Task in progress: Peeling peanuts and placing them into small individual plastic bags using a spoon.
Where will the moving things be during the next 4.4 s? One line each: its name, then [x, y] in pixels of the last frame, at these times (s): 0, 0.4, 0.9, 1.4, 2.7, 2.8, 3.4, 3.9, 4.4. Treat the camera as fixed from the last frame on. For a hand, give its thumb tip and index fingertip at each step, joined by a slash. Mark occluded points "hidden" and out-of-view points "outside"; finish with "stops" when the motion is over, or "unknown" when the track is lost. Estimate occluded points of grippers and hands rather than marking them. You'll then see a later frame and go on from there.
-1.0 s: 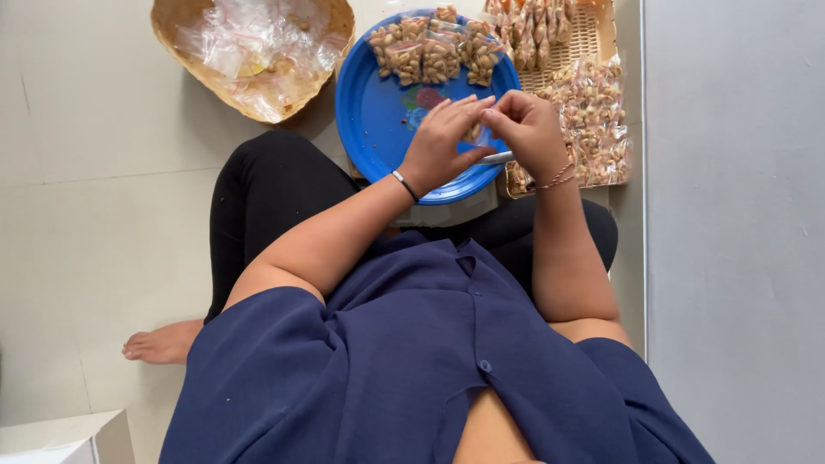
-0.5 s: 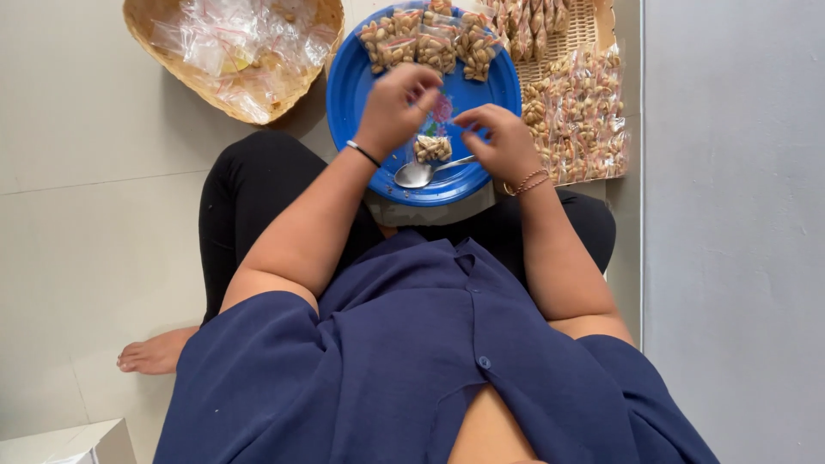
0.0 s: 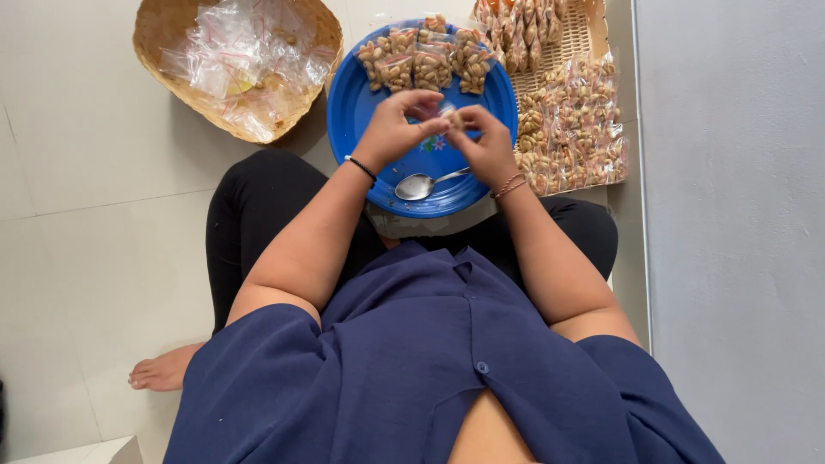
small plastic bag of peanuts: [451, 119] [456, 121] [452, 114] [452, 130] [449, 119] [450, 118] [448, 118] [444, 116] [370, 89]
left hand: [448, 125]/[442, 98] [466, 140]/[460, 108] [457, 126]/[461, 93] [458, 123]/[460, 121] [466, 136]/[447, 89] [470, 131]/[456, 98] [458, 127]/[452, 113] [456, 122]/[448, 116] [377, 99]/[362, 100]
right hand: [445, 129]/[451, 120] [451, 133]/[456, 120] [464, 132]/[466, 103] [465, 121]/[469, 121] [449, 131]/[461, 129] [452, 127]/[457, 128] [443, 130]/[454, 127] [441, 138]/[449, 123] [568, 117]/[567, 116]

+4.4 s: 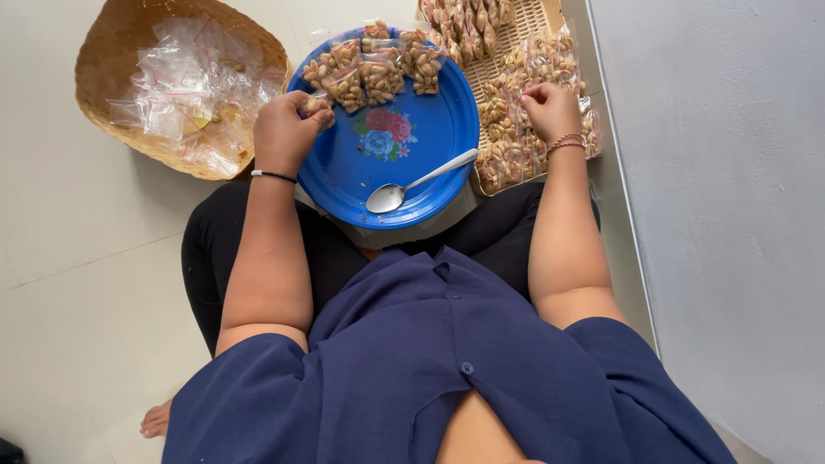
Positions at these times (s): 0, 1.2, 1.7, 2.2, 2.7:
small plastic bag of peanuts: [523, 113] [435, 125] [413, 135] stops
left hand: [329, 115]/[315, 118] [434, 155]/[414, 94] [431, 143]/[418, 130] [423, 147]/[415, 133] [420, 145]/[414, 136]
right hand: [524, 100]/[524, 98] [456, 113]/[455, 113] [412, 146]/[422, 122] [426, 132]/[430, 125] [424, 137]/[428, 134]

